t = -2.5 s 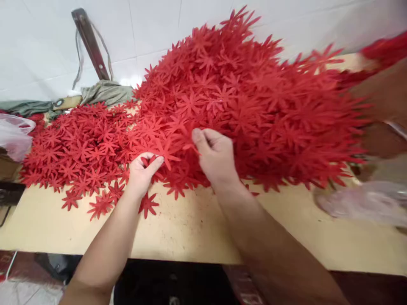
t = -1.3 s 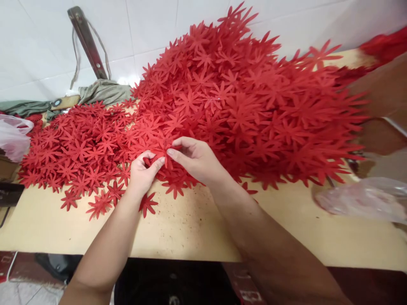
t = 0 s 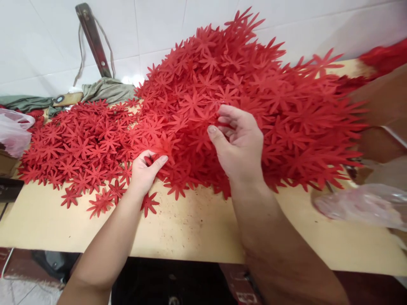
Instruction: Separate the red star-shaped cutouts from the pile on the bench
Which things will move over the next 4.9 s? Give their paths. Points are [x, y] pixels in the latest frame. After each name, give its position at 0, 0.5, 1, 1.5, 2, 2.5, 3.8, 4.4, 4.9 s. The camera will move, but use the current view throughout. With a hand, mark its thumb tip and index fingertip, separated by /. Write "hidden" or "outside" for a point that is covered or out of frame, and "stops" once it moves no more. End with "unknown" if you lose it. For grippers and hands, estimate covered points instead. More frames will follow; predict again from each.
stack of red star-shaped cutouts: [162, 148] [166, 149] [161, 148] [157, 146] [162, 153] [164, 158] [168, 155] [160, 163] [168, 151]
red star-shaped cutout: [207, 121] [170, 145] hidden hidden hidden hidden hidden hidden hidden
red star-shaped cutout: hidden hidden [200, 129] [202, 126] [179, 142] hidden hidden hidden hidden
left hand: [169, 157]/[160, 160] [169, 157]/[163, 158] [167, 156]/[157, 158] [163, 153]/[157, 158] [166, 155]/[167, 156] [151, 148]/[167, 147] [166, 157]/[165, 147] [140, 145]/[136, 149] [159, 151]/[151, 146]
right hand: [206, 130]/[209, 119] [169, 155]/[173, 155] [193, 141]/[191, 129] [203, 132]/[204, 125] [185, 141]/[181, 141] [158, 163]/[156, 158] [165, 151]/[177, 166] [157, 167]/[157, 171] [165, 153]/[166, 156]

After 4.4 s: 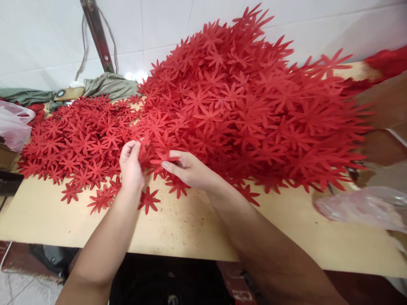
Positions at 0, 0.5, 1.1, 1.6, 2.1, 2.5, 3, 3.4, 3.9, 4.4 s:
stack of red star-shaped cutouts: [163, 159] [172, 147] [178, 145] [169, 154] [168, 154] [185, 139] [195, 131] [177, 144] [179, 142] [172, 149]
left hand: [143, 141]/[139, 145] [163, 148]/[154, 142] [166, 149]/[155, 142] [170, 152]/[161, 140] [169, 152]/[164, 143] [167, 151]/[163, 146] [172, 154]/[171, 145] [173, 150]/[165, 151] [174, 152]/[167, 151] [169, 153]/[164, 156]
right hand: [160, 164]/[159, 168] [169, 149]/[169, 153] [172, 148]/[171, 139] [163, 159]/[174, 152] [163, 159]/[169, 155] [184, 140]/[187, 145] [197, 132]/[199, 131] [172, 147]/[174, 144] [174, 146]/[181, 151] [174, 151]/[177, 151]

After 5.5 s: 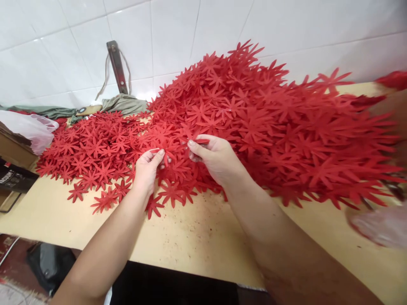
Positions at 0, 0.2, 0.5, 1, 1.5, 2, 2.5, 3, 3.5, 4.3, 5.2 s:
stack of red star-shaped cutouts: [187, 142] [187, 142] [186, 144] [194, 139] [182, 151] [183, 145] [193, 136] [181, 147] [188, 142] [185, 143] [186, 139]
left hand: [167, 149]/[162, 154] [163, 147]/[159, 158] [160, 149]/[161, 156] [164, 155]/[162, 162] [171, 150]/[168, 159] [155, 119]/[153, 123] [193, 140]/[191, 131] [158, 139]/[154, 135] [190, 152]/[189, 147] [186, 152]/[187, 144] [167, 151]/[173, 134]
right hand: [181, 141]/[191, 145] [182, 139]/[190, 148] [180, 144]/[190, 150] [188, 136]/[197, 149] [171, 154]/[178, 156] [179, 141]/[187, 148] [190, 135]/[194, 149] [178, 149]/[183, 153] [187, 136]/[197, 153] [186, 137]/[192, 152] [183, 137]/[196, 150]

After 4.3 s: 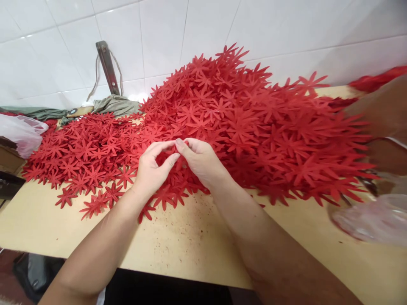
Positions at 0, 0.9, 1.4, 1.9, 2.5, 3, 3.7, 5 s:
stack of red star-shaped cutouts: [174, 145] [175, 141] [168, 148] [174, 142] [166, 151] [177, 140] [172, 145] [174, 141]
left hand: [175, 154]/[176, 146] [157, 154]/[162, 136] [162, 146]/[160, 149] [163, 147]/[163, 139] [159, 147]/[152, 142] [169, 151]/[160, 137] [172, 149]/[164, 142] [171, 151]/[169, 143]
right hand: [174, 140]/[182, 154] [171, 140]/[185, 152] [164, 150]/[175, 156] [171, 141]/[183, 155] [164, 156]/[171, 158] [177, 136]/[191, 151] [170, 147]/[172, 154] [170, 148]/[176, 150]

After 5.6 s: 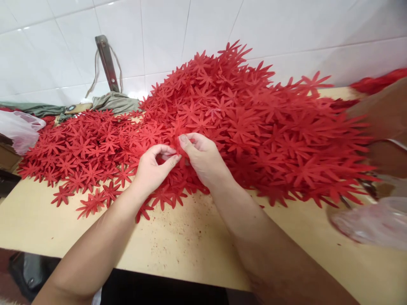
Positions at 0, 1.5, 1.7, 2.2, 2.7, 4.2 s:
stack of red star-shaped cutouts: [177, 143] [172, 138] [171, 141] [172, 144] [169, 145] hidden
left hand: [181, 156]/[173, 156] [171, 152]/[169, 153] [159, 145]/[157, 148] [176, 152]/[172, 146] [168, 153]/[169, 147] [157, 154]/[150, 143]
right hand: [177, 135]/[180, 143] [171, 140]/[174, 142] [175, 137]/[176, 138] [170, 141]/[177, 143] [168, 148]/[174, 140] [176, 158]/[201, 129]

